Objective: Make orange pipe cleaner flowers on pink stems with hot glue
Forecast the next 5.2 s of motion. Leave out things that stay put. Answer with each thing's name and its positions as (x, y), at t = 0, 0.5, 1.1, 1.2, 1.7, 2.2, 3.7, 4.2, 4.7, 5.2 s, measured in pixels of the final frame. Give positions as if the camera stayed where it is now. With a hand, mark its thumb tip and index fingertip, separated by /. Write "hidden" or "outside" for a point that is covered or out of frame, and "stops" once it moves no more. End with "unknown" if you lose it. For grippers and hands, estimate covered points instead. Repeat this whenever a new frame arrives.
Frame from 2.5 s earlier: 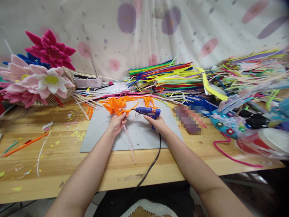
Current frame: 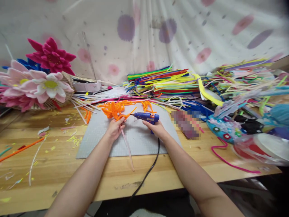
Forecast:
orange pipe cleaner flower on pink stem: (114, 112) (114, 112) (114, 111) (114, 112) (114, 112) (114, 112) (118, 108) (118, 110) (121, 109) (123, 110)
blue hot glue gun: (148, 118) (148, 118) (155, 115) (165, 111) (167, 113) (166, 116) stops
orange pipe cleaner petal: (128, 115) (128, 115) (127, 115) (127, 115) (127, 115) (127, 114) (149, 115) (143, 115) (130, 115) (127, 112)
left hand: (126, 118)/(124, 116) (126, 118)/(124, 117) (126, 118)/(123, 116) (126, 118)/(123, 116) (125, 118)/(123, 116) (126, 117)/(124, 116) (119, 112)/(122, 113) (118, 113)/(122, 115) (121, 114)/(126, 115) (122, 116)/(129, 115)
right hand: (142, 122)/(144, 123) (142, 122)/(145, 124) (149, 117)/(152, 121) (157, 113)/(159, 118) (162, 114)/(166, 115) (131, 122)/(132, 122) (148, 114)/(154, 111) (151, 115)/(148, 116) (135, 110)/(137, 112) (129, 111)/(131, 114)

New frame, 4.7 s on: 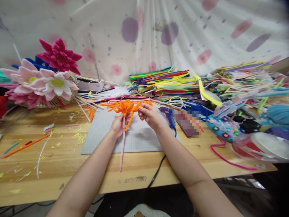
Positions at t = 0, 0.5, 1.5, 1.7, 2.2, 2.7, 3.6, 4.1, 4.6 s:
orange pipe cleaner flower on pink stem: (124, 108) (126, 108) (127, 109) (126, 109) (127, 109) (130, 112) (129, 111) (127, 109) (124, 109)
left hand: (124, 113)/(129, 113) (125, 114)/(132, 114) (126, 112)/(132, 116) (130, 112)/(130, 119) (126, 111)/(129, 118) (129, 115)/(134, 117) (129, 113)/(133, 117) (125, 116)/(128, 110) unknown
right hand: (139, 108)/(140, 110) (132, 109)/(134, 112) (133, 110)/(133, 112) (132, 111)/(132, 113) (135, 109)/(137, 101) (133, 113)/(133, 105) (134, 111)/(134, 103) (115, 129)/(112, 115) (129, 126)/(120, 120)

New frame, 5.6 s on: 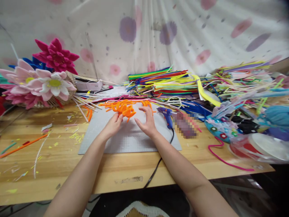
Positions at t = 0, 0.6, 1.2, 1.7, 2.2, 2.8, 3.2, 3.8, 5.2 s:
orange pipe cleaner flower on pink stem: (124, 110) (128, 113) (129, 113) (128, 114) (129, 115) (131, 117) (130, 116) (127, 111) (133, 115)
left hand: (124, 114)/(124, 118) (127, 118)/(123, 120) (126, 119)/(124, 120) (128, 120)/(127, 122) unknown
right hand: (135, 118)/(138, 109) (132, 121)/(134, 118) (133, 120)/(133, 118) (134, 118)/(135, 117) (136, 115)/(137, 117) (143, 111)/(141, 113) (134, 119)/(136, 111) (137, 116)/(137, 119) (135, 121)/(136, 119)

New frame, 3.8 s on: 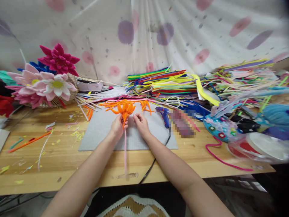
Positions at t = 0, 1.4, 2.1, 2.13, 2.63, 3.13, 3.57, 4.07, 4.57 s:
orange pipe cleaner flower on pink stem: (125, 110) (130, 114) (130, 113) (130, 113) (125, 110) (119, 107) (136, 113) (139, 112) (139, 111)
left hand: (123, 115)/(127, 116) (135, 125)/(135, 123) (133, 123)/(135, 121) (133, 122)/(134, 120) (129, 111)/(130, 118) (123, 112)/(123, 116) (130, 120)/(133, 118) (133, 118)/(135, 121) (136, 117)/(135, 121)
right hand: (135, 115)/(135, 118) (132, 120)/(133, 118) (132, 122)/(133, 118) (132, 123)/(133, 118) (129, 126)/(128, 122) (126, 122)/(124, 120) (127, 120)/(126, 114) (135, 113)/(131, 115) (131, 115)/(129, 115)

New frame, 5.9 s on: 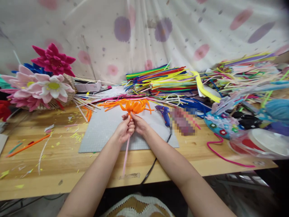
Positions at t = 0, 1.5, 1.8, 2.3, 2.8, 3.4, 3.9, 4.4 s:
orange pipe cleaner flower on pink stem: (134, 108) (117, 110) (114, 111) (114, 111) (114, 111) (113, 111) (109, 112) (111, 114)
orange pipe cleaner petal: hidden (129, 112) (128, 113) (128, 113) (128, 113) (130, 112) (128, 118) (125, 118)
left hand: (130, 115)/(131, 120) (117, 114)/(122, 114) (115, 114)/(119, 116) (115, 114)/(118, 116) (116, 113)/(117, 116) (122, 116)/(121, 113) (121, 116)/(121, 113) (126, 120)/(125, 117)
right hand: (130, 112)/(126, 117) (128, 119)/(128, 120) (129, 121)/(128, 122) (146, 129)/(145, 131) (150, 129)/(149, 129) (129, 116)/(130, 112) (136, 117)/(135, 116) (134, 118)/(133, 116)

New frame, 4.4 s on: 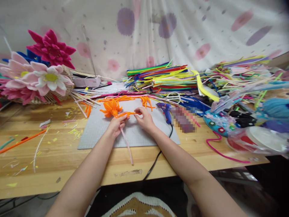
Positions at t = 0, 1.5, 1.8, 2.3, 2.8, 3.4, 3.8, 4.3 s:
right hand: (136, 115)/(135, 112) (196, 132)/(194, 125) (198, 132)/(193, 128) (198, 132)/(194, 127) (187, 128)/(184, 121) (189, 129)/(185, 119) (186, 126)/(183, 119) (188, 127)/(184, 121)

